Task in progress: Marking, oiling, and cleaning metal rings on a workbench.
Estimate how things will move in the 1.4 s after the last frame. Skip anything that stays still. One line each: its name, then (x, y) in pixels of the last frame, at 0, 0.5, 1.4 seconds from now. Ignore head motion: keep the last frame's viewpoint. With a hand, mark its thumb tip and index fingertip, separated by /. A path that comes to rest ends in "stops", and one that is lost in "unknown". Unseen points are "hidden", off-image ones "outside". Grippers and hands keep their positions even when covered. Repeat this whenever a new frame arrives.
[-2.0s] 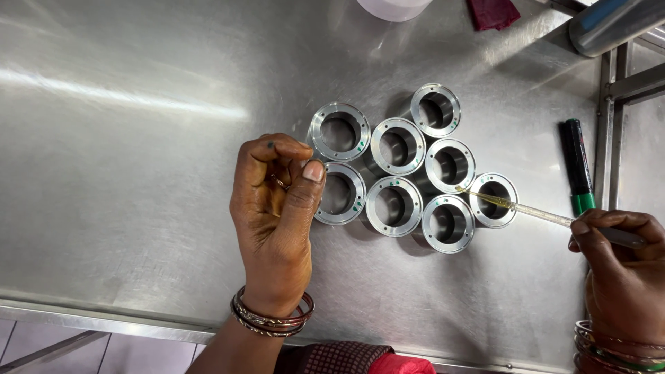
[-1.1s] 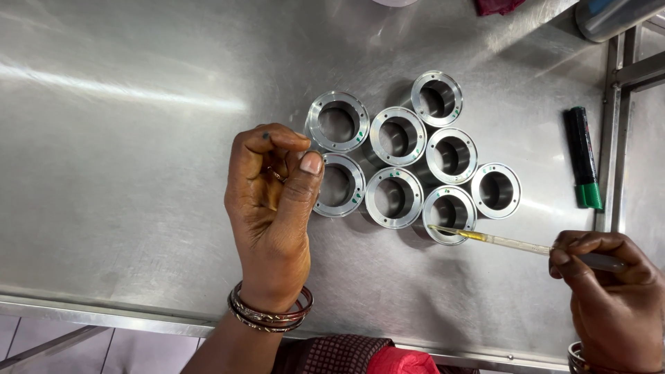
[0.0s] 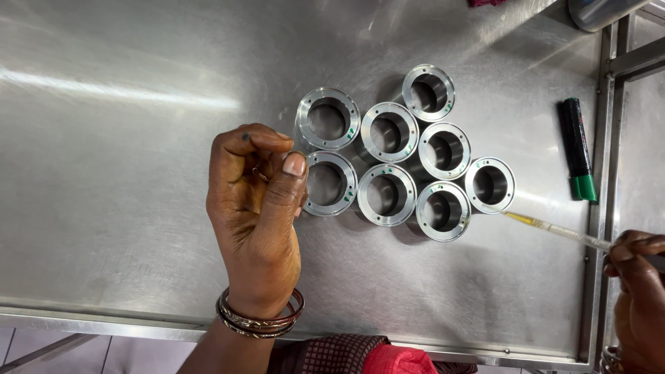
plastic oil dropper: (574, 236) (569, 220) (588, 231)
right hand: (623, 262)/(626, 269) (623, 245)/(621, 253) (643, 254)/(643, 262)

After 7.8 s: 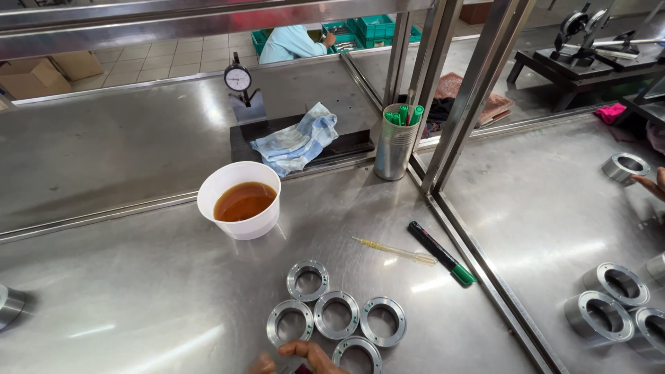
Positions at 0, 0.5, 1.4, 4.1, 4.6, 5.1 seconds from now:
maroon cloth: (302, 370) (306, 343) hidden (349, 306) (357, 290) (338, 342)
metal ring: (290, 323) (290, 323) (298, 349) hidden hidden hidden
metal ring: (337, 314) (337, 314) (337, 314) (337, 314) (333, 324) (318, 331)
right hand: (292, 366)/(286, 347) (319, 334)/(304, 319) (315, 327)/(306, 306) (362, 292)/(348, 277) (367, 280)/(357, 263) (335, 320)/(324, 301)

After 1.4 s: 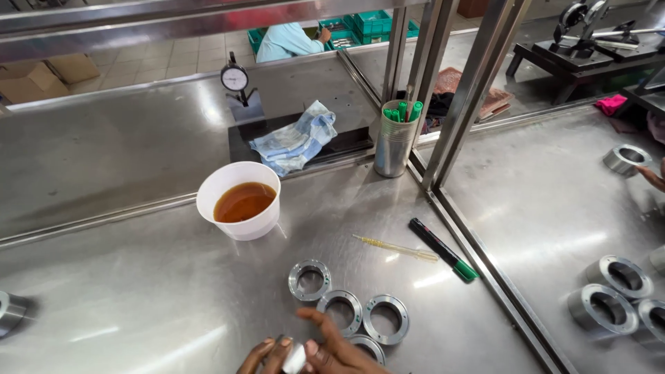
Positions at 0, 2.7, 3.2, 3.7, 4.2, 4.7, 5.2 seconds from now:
maroon cloth: hidden (345, 316) (353, 299) (334, 353) (336, 337) (355, 297) (358, 289)
metal ring: (310, 279) (310, 279) (310, 279) (310, 279) (310, 279) (310, 279) (293, 326)
metal ring: (339, 313) (339, 313) (329, 336) (314, 344) (309, 346) (180, 345) (180, 345)
left hand: (280, 351)/(278, 341) outside/(271, 353) (334, 370)/(323, 330) (317, 345)/(307, 332) (311, 350)/(292, 324) (314, 338)/(303, 297) (312, 342)/(289, 312)
right hand: (310, 338)/(301, 315) (358, 302)/(344, 286) (363, 289)/(353, 271) (331, 330)/(320, 310) (335, 328)/(320, 314) (364, 289)/(353, 268) (364, 282)/(356, 259)

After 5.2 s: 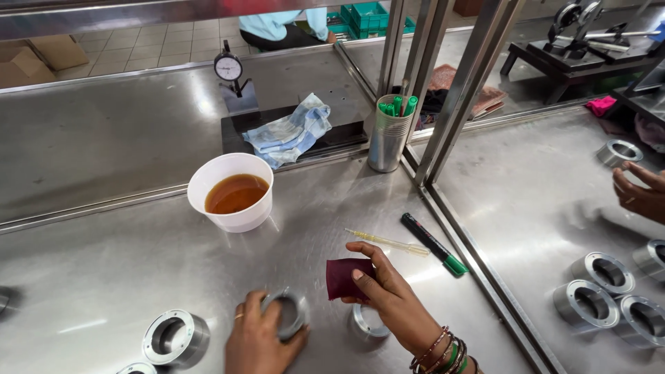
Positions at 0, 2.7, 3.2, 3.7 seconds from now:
maroon cloth: (349, 278) hidden (382, 322) (388, 333)
metal ring: (370, 320) (360, 320) (276, 338) (214, 339)
left hand: (304, 332)/(282, 303) (346, 323)/(332, 315) (287, 342)/(270, 319) (246, 337)/(197, 308)
right hand: (355, 271)/(348, 249) (449, 299)/(432, 284) (391, 309)/(383, 296) (397, 316)/(388, 301)

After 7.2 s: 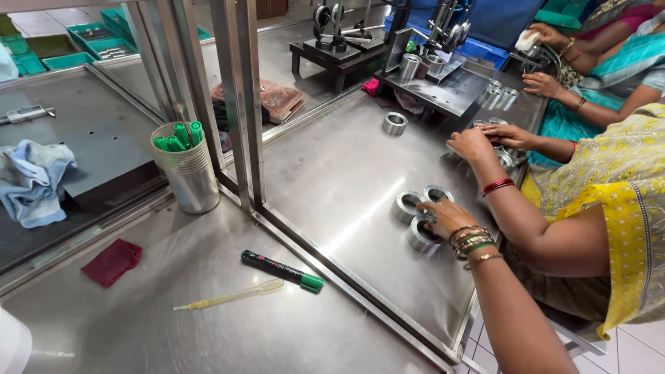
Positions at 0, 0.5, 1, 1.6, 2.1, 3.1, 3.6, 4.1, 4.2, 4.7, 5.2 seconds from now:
black and green marker: (282, 270) (282, 270) (282, 270) (282, 270) (277, 284) (264, 339) (185, 338) (162, 350) (177, 329) outside (245, 343)
green marker cap: (312, 283) (312, 283) (312, 283) (312, 283) (308, 338) outside outside outside outside outside outside
bunch of four metal rings: (425, 215) (423, 198) (422, 207) outside outside stops
right hand: (425, 227)/(418, 207) (423, 209)/(414, 189) (434, 216)/(416, 192) outside (258, 316)/(253, 298) outside outside/(159, 366) outside/(144, 373) outside/(145, 363) outside (225, 370)/(229, 351)

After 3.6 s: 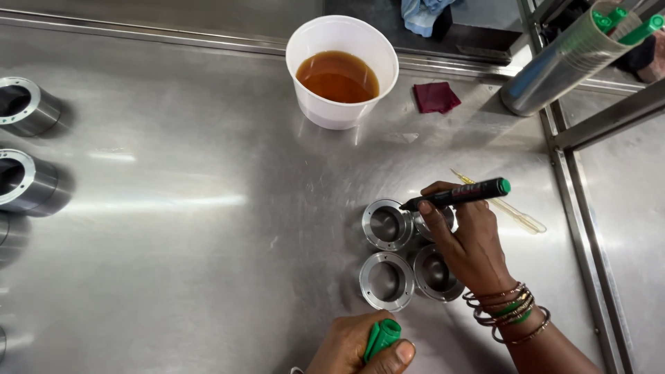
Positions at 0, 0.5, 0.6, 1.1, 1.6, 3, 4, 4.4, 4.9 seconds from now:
plastic oil dropper: (501, 203) (501, 203) (501, 203) (501, 203) (501, 203) (501, 203) (501, 203) (501, 203) (514, 173)
black and green marker: (457, 194) (430, 185) (472, 184) (420, 251) (504, 243) (514, 215) (552, 251) (529, 287) (529, 287)
green marker cap: (382, 338) (378, 333) (376, 325) (326, 282) (325, 288) (336, 296) (508, 297) (561, 332) (561, 332)
left hand: (407, 342)/(381, 356) (401, 338)/(374, 351) (394, 328)/(376, 346) (340, 285)/(349, 305) (343, 290)/(350, 310) (356, 294)/(350, 316) (415, 336)/(387, 283) (385, 320)/(372, 292) (379, 319)/(364, 298)
right hand: (422, 206)/(427, 196) (402, 197)/(408, 190) (425, 195)/(429, 187) (400, 266)/(403, 247) (477, 249)/(483, 237) (491, 219)/(499, 211) (528, 252)/(523, 255) (532, 238)/(544, 225) (535, 191)/(539, 179)

